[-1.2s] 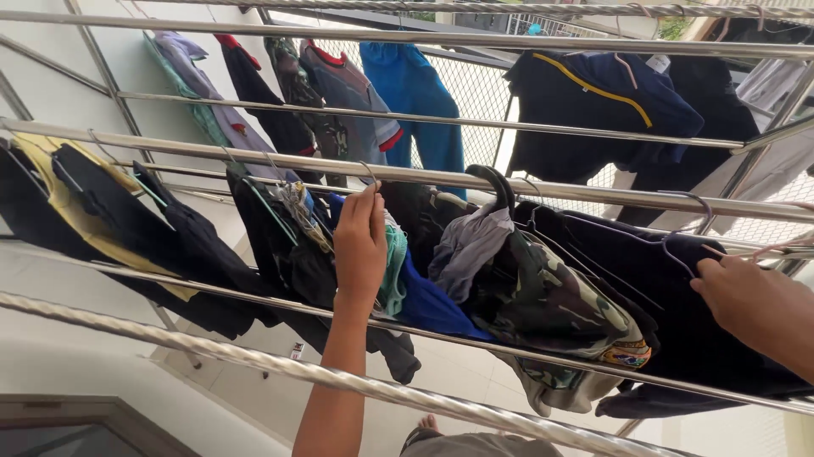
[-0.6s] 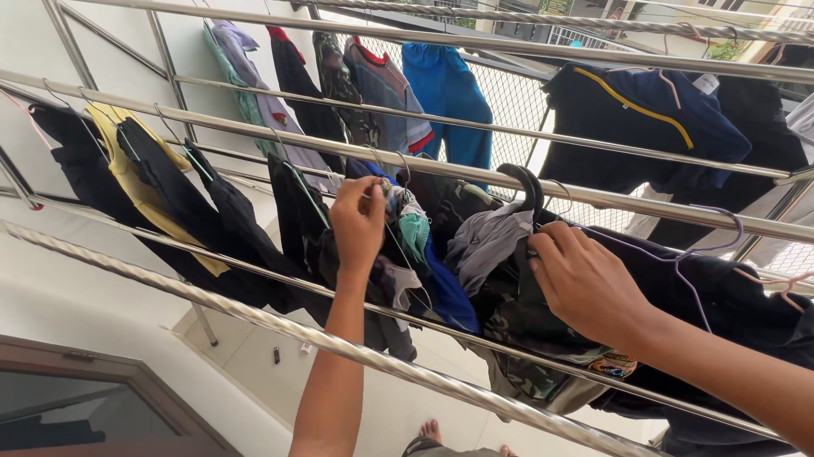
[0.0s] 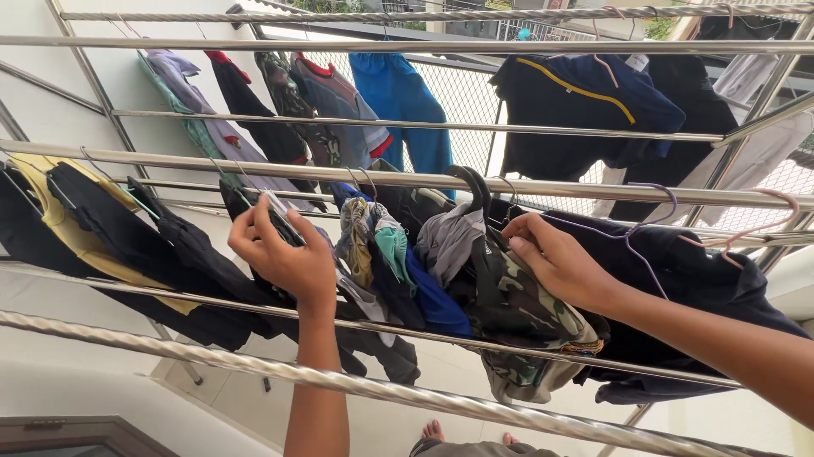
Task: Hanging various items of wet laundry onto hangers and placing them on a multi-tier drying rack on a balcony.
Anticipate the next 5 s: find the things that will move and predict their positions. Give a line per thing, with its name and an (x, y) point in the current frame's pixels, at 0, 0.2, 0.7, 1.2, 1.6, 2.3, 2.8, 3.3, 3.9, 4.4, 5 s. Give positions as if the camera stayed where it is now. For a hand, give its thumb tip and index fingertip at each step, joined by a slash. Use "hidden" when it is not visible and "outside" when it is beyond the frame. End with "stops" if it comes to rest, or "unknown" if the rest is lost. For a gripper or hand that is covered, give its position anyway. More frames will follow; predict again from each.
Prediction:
blue floral garment on wire hanger: (341, 277) (313, 245) (313, 245) (313, 245) (313, 245) (313, 245) (313, 245) (313, 245) (313, 245) hidden hidden
hanger with teal and blue garments: (410, 273) (418, 278) (384, 263) (384, 263) (384, 263) (384, 263) (384, 263) (384, 263) (384, 263) (384, 263) hidden
camouflage garment on black hanger: (502, 286) (502, 286) (506, 287) (484, 289) (454, 274) (454, 274) (454, 274) (454, 274) (454, 274) (454, 274) hidden
khaki shirt on black hanger: (566, 324) (566, 324) (580, 323) (573, 303) (586, 288) (597, 312) (572, 302) (540, 292) (540, 292) (540, 292) hidden
black garment on wire hanger: (591, 273) (610, 295) (660, 307) (660, 307) (660, 307) (660, 307) (660, 307) (660, 307) (660, 307) (660, 307) hidden
navy garment on pink hanger: (725, 305) (725, 305) (725, 305) (725, 305) (754, 339) (784, 361) (807, 355) (765, 333) (765, 333) (765, 333) hidden
left hand: (300, 210)/(277, 197) (391, 226)/(385, 211) (480, 223)/(467, 199) (460, 221)/(452, 202) (500, 258)/(487, 244) (619, 238)/(603, 229) (603, 238)/(581, 217) (574, 351)/(584, 348) outside outside outside
right hand: (517, 241)/(513, 234) (588, 246)/(585, 241) (520, 277)/(504, 241) (515, 253)/(518, 248) (704, 282)/(735, 284) (731, 276)/(754, 286) (751, 302)/(740, 294) outside outside outside outside

